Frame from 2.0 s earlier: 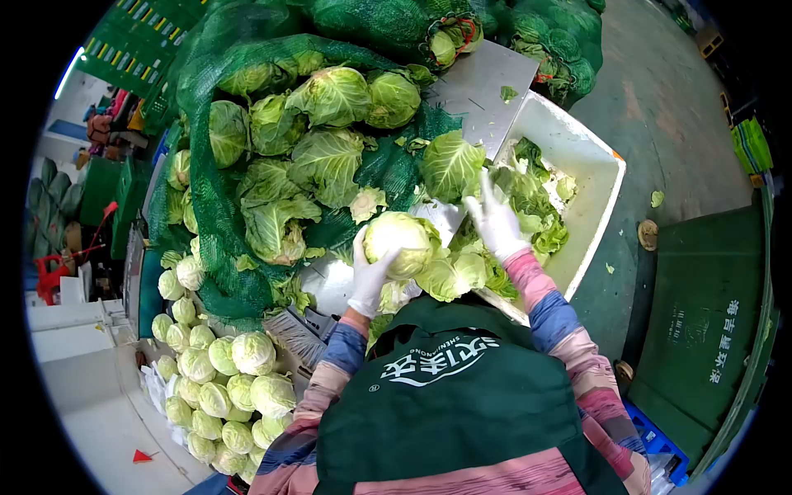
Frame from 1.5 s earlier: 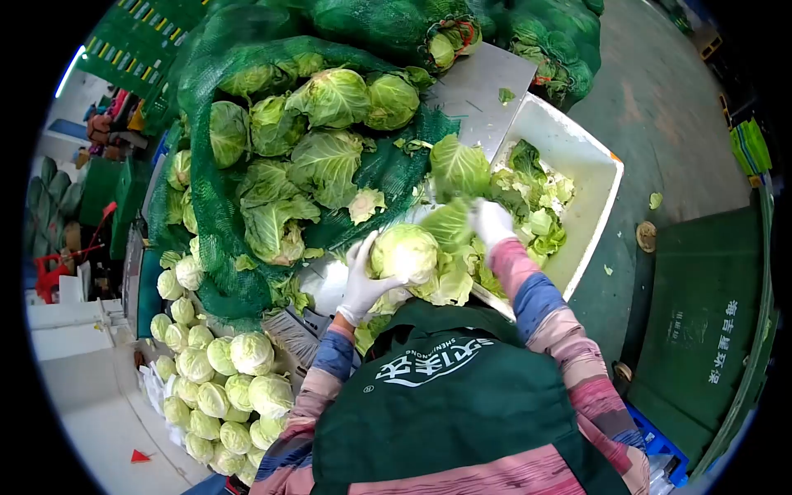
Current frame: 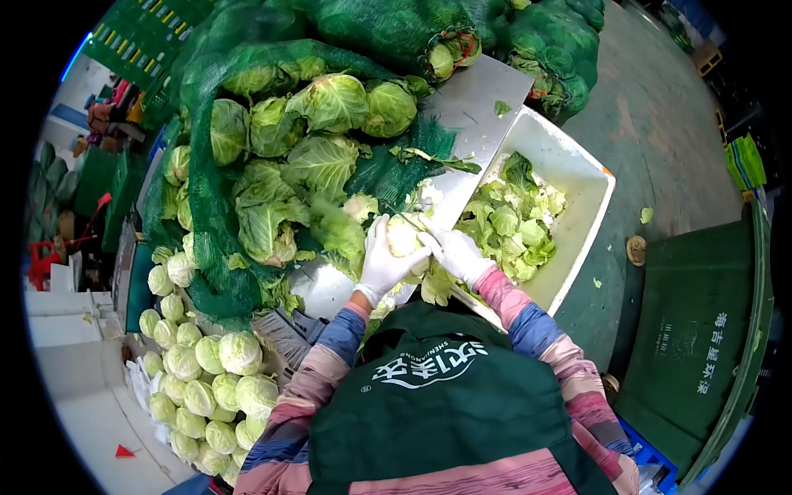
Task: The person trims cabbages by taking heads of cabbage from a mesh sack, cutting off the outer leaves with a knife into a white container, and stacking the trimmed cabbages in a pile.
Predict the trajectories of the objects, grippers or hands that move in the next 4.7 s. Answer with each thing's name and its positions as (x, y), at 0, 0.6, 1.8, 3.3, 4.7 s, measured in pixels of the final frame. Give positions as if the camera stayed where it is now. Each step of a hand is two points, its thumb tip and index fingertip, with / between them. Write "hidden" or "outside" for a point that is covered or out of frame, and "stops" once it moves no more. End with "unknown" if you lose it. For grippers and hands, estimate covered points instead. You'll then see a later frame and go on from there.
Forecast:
knife: (418, 228) (446, 211) (396, 245) (388, 243) (473, 201)
pale green cabbage: (407, 236) (412, 250) (400, 269) (335, 226) (431, 233)
left hand: (418, 253)/(384, 216) (428, 274)/(387, 230) (419, 297)/(394, 251) (320, 236)/(350, 211) (444, 258)/(416, 207)
right hand: (421, 239)/(423, 217) (444, 208)/(444, 205) (402, 273)/(407, 245) (398, 266)/(399, 246) (474, 200)/(476, 210)

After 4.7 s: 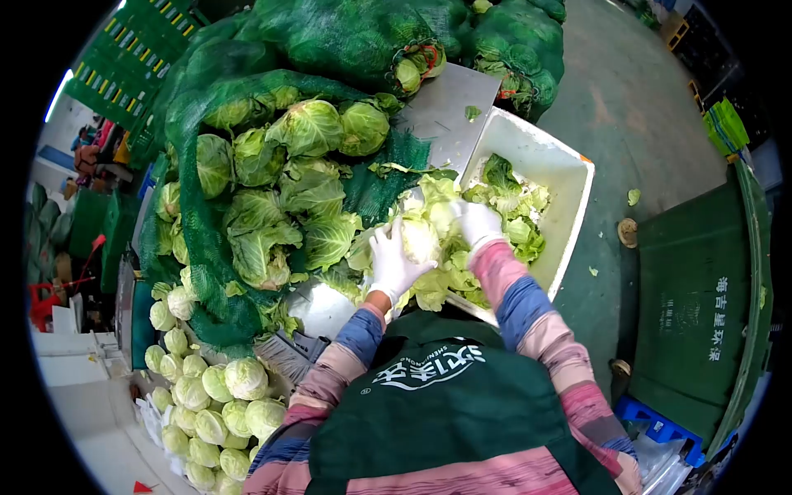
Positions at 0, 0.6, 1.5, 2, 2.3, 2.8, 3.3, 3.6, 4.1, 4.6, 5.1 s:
knife: (453, 205) (401, 207) (450, 204) (343, 206) (396, 212) (311, 237) (325, 245) (381, 215) (412, 255) (365, 285) (476, 235)
pale green cabbage: (415, 241) (396, 263) (362, 253) (340, 263) (334, 275) (332, 289) (311, 296) (290, 303) (145, 372) (138, 353) (119, 357)
left hand: (430, 263)/(397, 218) (394, 301)/(370, 249) (323, 254)/(353, 241) (311, 265)/(350, 241) (373, 289)/(356, 254) (304, 271)/(334, 260) (288, 288)/(322, 264) (269, 297)/(305, 266) (142, 378)/(150, 369) (141, 350)/(127, 360) (317, 172)/(303, 122)
right hand: (453, 204)/(457, 214) (414, 229)/(427, 232) (449, 224)/(454, 211) (351, 254)/(365, 206) (387, 234)/(396, 233) (330, 264)/(341, 249) (341, 282)/(333, 234) (391, 249)/(393, 243) (404, 273)/(408, 272) (374, 302)/(383, 294) (479, 251)/(490, 230)

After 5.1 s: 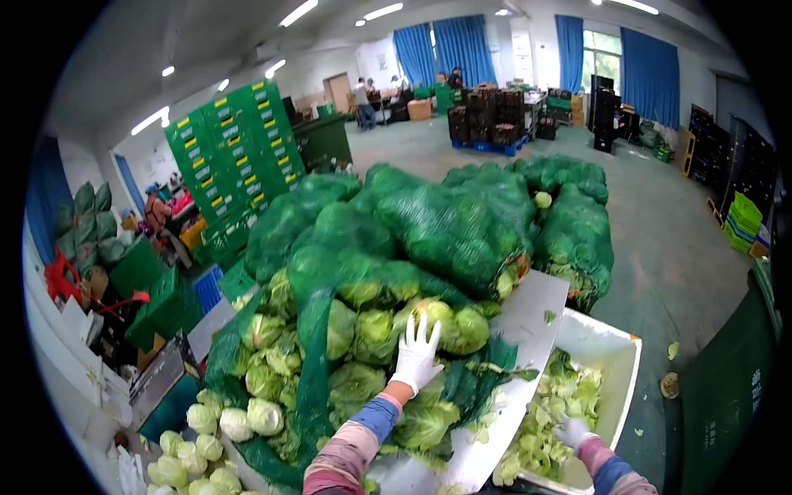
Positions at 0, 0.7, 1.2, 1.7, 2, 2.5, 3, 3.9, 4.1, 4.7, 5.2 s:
knife: (551, 418) (535, 374) (506, 383) (544, 396) (539, 422) (529, 433) (526, 422) (509, 424) (510, 422) (580, 397) (501, 422)
leafy green cabbage: (428, 323) (505, 390) (500, 426) (490, 441) (496, 436) (500, 433) (498, 436) (486, 439) (487, 439) (479, 442) (487, 436)
left hand: (439, 365)/(438, 322) (517, 418)/(510, 367) (514, 451)/(475, 424) (503, 452)/(466, 422) (511, 447)/(475, 421) (517, 442)/(480, 417) (511, 448)/(483, 415) (499, 433)/(472, 429) (500, 432)/(474, 430) (490, 443)/(466, 433) (502, 425)/(477, 417)
right hand: (553, 431)/(562, 413) (528, 409)/(551, 355) (509, 402)/(516, 402) (544, 407)/(555, 393) (537, 427)/(543, 423) (531, 443)/(538, 439) (529, 432)/(531, 426) (514, 432)/(515, 415) (512, 427)/(512, 415) (579, 405)/(585, 395) (513, 429)/(510, 409)

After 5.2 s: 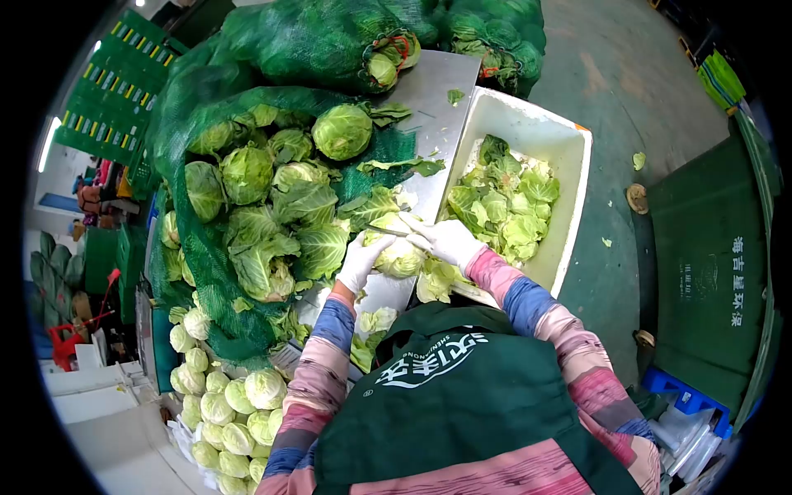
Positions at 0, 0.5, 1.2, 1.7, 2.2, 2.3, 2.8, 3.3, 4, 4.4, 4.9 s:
knife: (394, 231) (388, 230) (391, 235) (409, 219) (391, 230) (391, 232) (406, 210) (413, 215) (387, 228) (418, 223) (406, 221)
leafy green cabbage: (397, 249) (395, 249) (394, 246) (395, 240) (393, 247) (391, 248) (385, 255) (374, 261) (373, 262) (387, 257) (384, 260)
left hand: (393, 236)/(374, 229) (388, 235)/(373, 231) (389, 247)/(378, 237) (390, 238)/(377, 234) (389, 250)/(375, 237) (386, 248)/(376, 237) (371, 267)/(359, 257) (381, 264)/(356, 252) (379, 261)/(355, 259) (405, 267)/(351, 244) (395, 277)/(350, 241)
right hand: (410, 240)/(402, 214) (405, 239)/(400, 213) (410, 248)/(410, 214) (409, 226)/(410, 213) (408, 242)/(411, 210) (405, 240)/(407, 209) (393, 233)/(416, 199) (399, 238)/(422, 195) (396, 248)/(402, 235) (418, 229)/(419, 211) (405, 231)/(421, 232)

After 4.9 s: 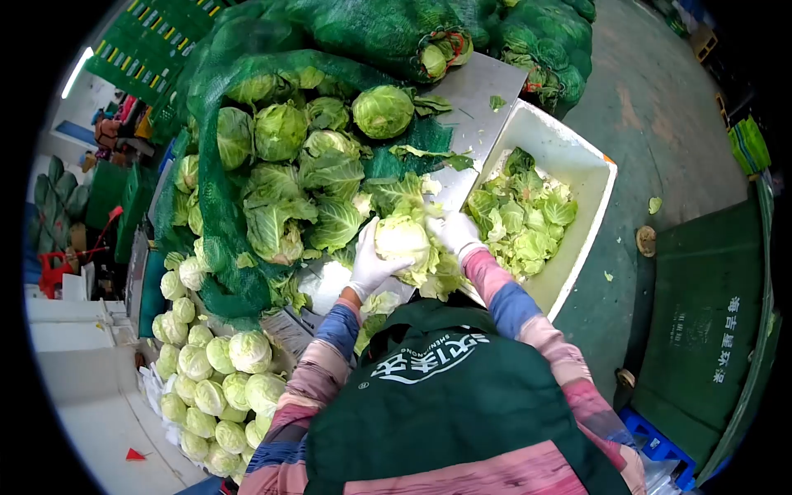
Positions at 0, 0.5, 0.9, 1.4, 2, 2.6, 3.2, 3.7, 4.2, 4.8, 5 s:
knife: (429, 210) (410, 206) (439, 201) (426, 204) (472, 192) (401, 208) (515, 180) (384, 237) (439, 217) (397, 252) (423, 241)
leafy green cabbage: (402, 244) (397, 232) (406, 245) (411, 231) (411, 243) (390, 235) (344, 236) (333, 246) (192, 314) hidden hidden
left hand: (409, 262)/(371, 219) (410, 246)/(368, 217) (404, 272)/(383, 221) (424, 244)/(382, 221) (422, 273)/(393, 228) (412, 247)/(368, 228) (313, 241)/(358, 220) (326, 251)/(351, 228) (181, 335)/(192, 305) (259, 172)/(280, 169) (321, 142)/(309, 158)
right hand: (427, 220)/(441, 224) (418, 226)/(438, 187) (443, 217)/(448, 215) (432, 218)/(438, 192) (473, 194)/(478, 195) (417, 232)/(419, 224) (506, 202)/(526, 189) (371, 246)/(373, 245) (435, 244)/(437, 245) (412, 272)/(414, 269) (436, 258)/(437, 256)

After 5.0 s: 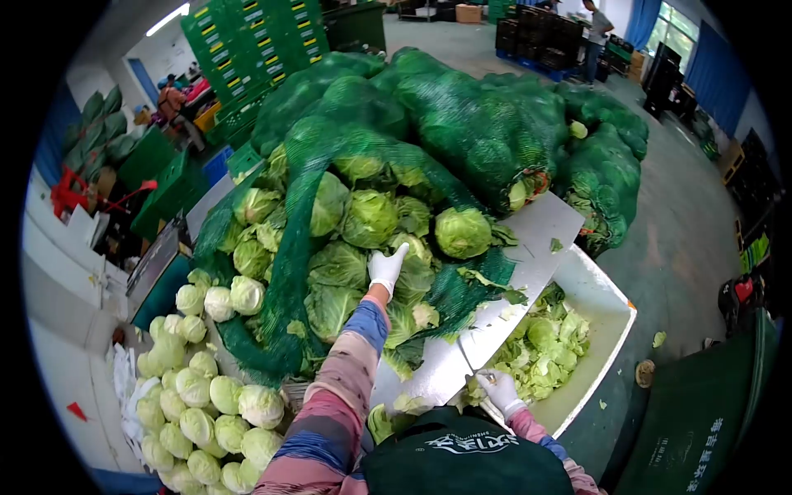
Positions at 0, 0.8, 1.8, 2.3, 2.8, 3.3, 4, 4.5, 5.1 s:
knife: (468, 360) (546, 305) (523, 344) (518, 332) (519, 341) (485, 360) (474, 343) (513, 334) (512, 338)
round green cabbage: (369, 218) (501, 287) (508, 330) (513, 327) (520, 346) (460, 357) (468, 361) (460, 358) (456, 356)
cabbage with a pale base: (410, 254) (418, 283) stops
left hand: (407, 245)/(385, 252) (479, 314)/(476, 281) (512, 345)/(484, 303) (510, 346)/(494, 306) (515, 366)/(506, 326) (459, 359)/(428, 347) (470, 357)/(449, 335) (448, 367)/(433, 350) (438, 365)/(430, 356)
right hand: (477, 378)/(476, 375) (535, 319)/(545, 310) (524, 350)/(528, 343) (520, 342)/(524, 341) (522, 348)/(519, 348) (486, 376)/(492, 347) (483, 355)/(485, 331) (508, 341)/(513, 331) (502, 346)/(511, 347)

